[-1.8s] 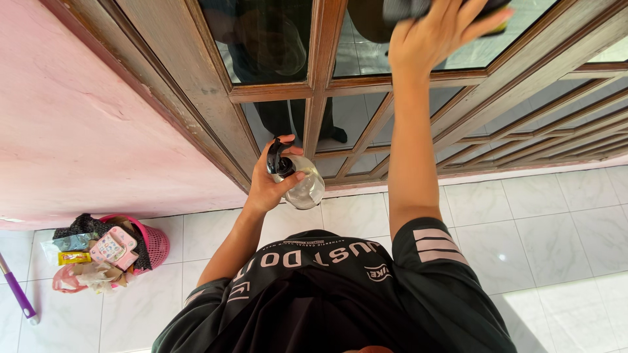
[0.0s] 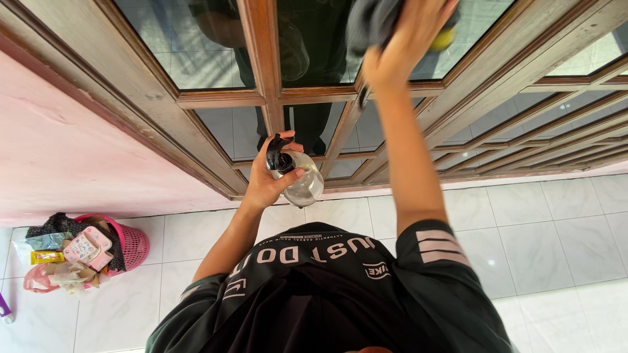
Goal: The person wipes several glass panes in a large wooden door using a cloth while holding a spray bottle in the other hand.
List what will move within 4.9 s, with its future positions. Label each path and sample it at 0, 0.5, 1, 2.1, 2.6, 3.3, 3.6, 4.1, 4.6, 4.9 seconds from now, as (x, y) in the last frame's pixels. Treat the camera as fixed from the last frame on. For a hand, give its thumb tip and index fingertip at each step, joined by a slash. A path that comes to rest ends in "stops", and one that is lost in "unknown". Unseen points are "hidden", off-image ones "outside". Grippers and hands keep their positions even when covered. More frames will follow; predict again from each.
clear spray bottle with black trigger: (296, 176) (294, 175) (295, 175) (297, 177) (255, 182) (227, 188) (232, 189) (244, 185) stops
gray and yellow cloth: (388, 24) (392, 39) (429, 18) (407, 86) (370, 98) (252, 111) (324, 108) (279, 109) (281, 150) (296, 106)
left hand: (303, 173)/(293, 135) (300, 173)/(288, 134) (301, 174)/(290, 134) (303, 174)/(282, 138) (262, 179)/(242, 140) (233, 187)/(221, 146) (237, 188)/(226, 147) (249, 184)/(238, 145) (246, 182)/(232, 143) (246, 183)/(232, 144)
right hand: (378, 28)/outside (379, 51)/(403, 21) outside (395, 93)/(417, 75) (351, 99)/(373, 88) (255, 132)/(247, 108) (318, 126)/(322, 105) (285, 127)/(285, 105) (281, 160)/(281, 141) (291, 108)/(305, 102)

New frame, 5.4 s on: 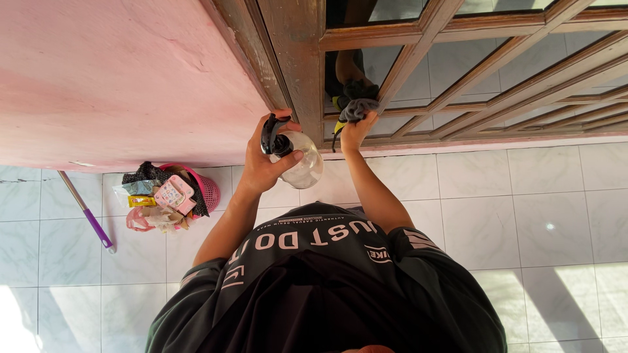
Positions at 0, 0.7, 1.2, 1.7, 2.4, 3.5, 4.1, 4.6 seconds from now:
clear spray bottle with black trigger: (293, 157) (301, 160) (303, 161) (311, 161) stops
gray and yellow cloth: (356, 111) (359, 122) (442, 49) (398, 97) (379, 81) (424, 101) (428, 73) (372, 129)
left hand: (301, 155)/(288, 113) (307, 158)/(296, 117) (310, 160)/(301, 117) (318, 160)/(311, 117) (322, 159)/(316, 116) (317, 157)/(309, 113) (321, 159)/(314, 117) (319, 159)/(313, 116)
right hand: (354, 112)/(363, 105) (359, 120)/(370, 112) (426, 63)/(449, 50) (387, 107)/(403, 90) (372, 91)/(385, 79) (421, 100)/(442, 96) (413, 78)/(441, 65) (374, 134)/(378, 116)

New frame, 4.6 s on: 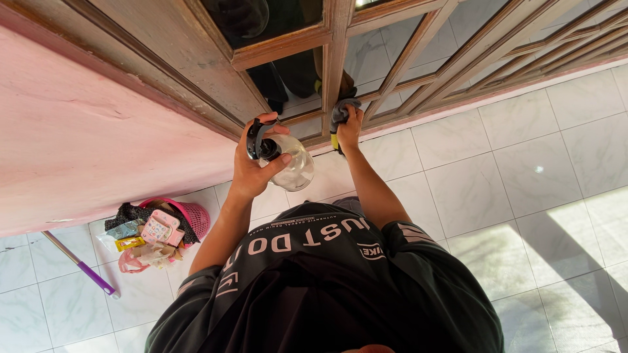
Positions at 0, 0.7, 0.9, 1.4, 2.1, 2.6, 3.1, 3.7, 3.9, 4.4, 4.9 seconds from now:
clear spray bottle with black trigger: (285, 160) (295, 159) stops
gray and yellow cloth: (342, 115) (407, 44) (371, 95) (382, 61) (383, 92) (366, 68) (339, 116) (365, 63) (374, 86) (391, 59) (371, 105)
left hand: (290, 159)/(274, 116) (300, 158)/(285, 115) (304, 156)/(287, 112) stops
right hand: (345, 120)/(345, 101) (394, 62)/(421, 35) (363, 95)/(386, 87) (374, 68)/(390, 49) (377, 88)/(396, 82) (355, 77)/(374, 62) (341, 124)/(342, 108) (355, 73)/(376, 53) (366, 85)/(391, 77) (383, 66)/(416, 46) (374, 99)/(391, 87)

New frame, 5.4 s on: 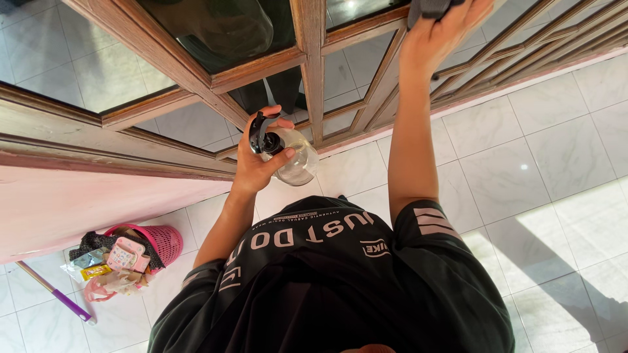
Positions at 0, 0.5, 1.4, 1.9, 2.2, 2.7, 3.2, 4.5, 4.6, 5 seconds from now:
clear spray bottle with black trigger: (289, 154) (290, 154) (281, 157) (266, 161) (259, 162) (260, 163) (268, 163) (281, 155) (279, 156) (265, 158)
gray and yellow cloth: (434, 9) (371, 111) (419, 21) (323, 53) (267, 59) (347, 45) (430, 29) (352, 119) (344, 123) (311, 124)
left hand: (295, 152)/(277, 110) (296, 153)/(279, 110) (286, 155)/(266, 114) (272, 160)/(250, 118) (264, 160)/(244, 118) (264, 161)/(245, 119) (273, 162)/(257, 119) (287, 153)/(267, 112) (286, 154)/(266, 113) (270, 156)/(247, 116)
right hand: outside (376, 101)/(390, 94) (411, 29)/(430, 1) (309, 68)/(329, 38) (262, 76)/(275, 42) (350, 66)/(341, 31) (419, 62)/(441, 13) (360, 113)/(364, 109) (353, 115)/(353, 113) (315, 115)/(317, 112)

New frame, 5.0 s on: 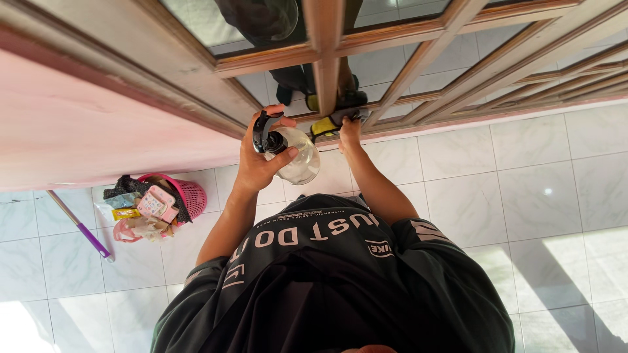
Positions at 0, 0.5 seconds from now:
gray and yellow cloth: (339, 120) (352, 79)
right hand: (346, 111)/(348, 108) (350, 79)/(352, 82)

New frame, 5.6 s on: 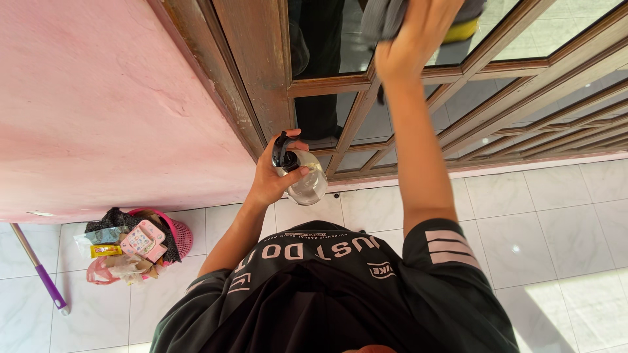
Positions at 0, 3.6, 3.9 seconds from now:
clear spray bottle with black trigger: (299, 173) (310, 154) (316, 158)
gray and yellow cloth: hidden (410, 14) (409, 58)
left hand: (307, 172)/(297, 132) (319, 152)/(304, 114) (326, 157)/(314, 118)

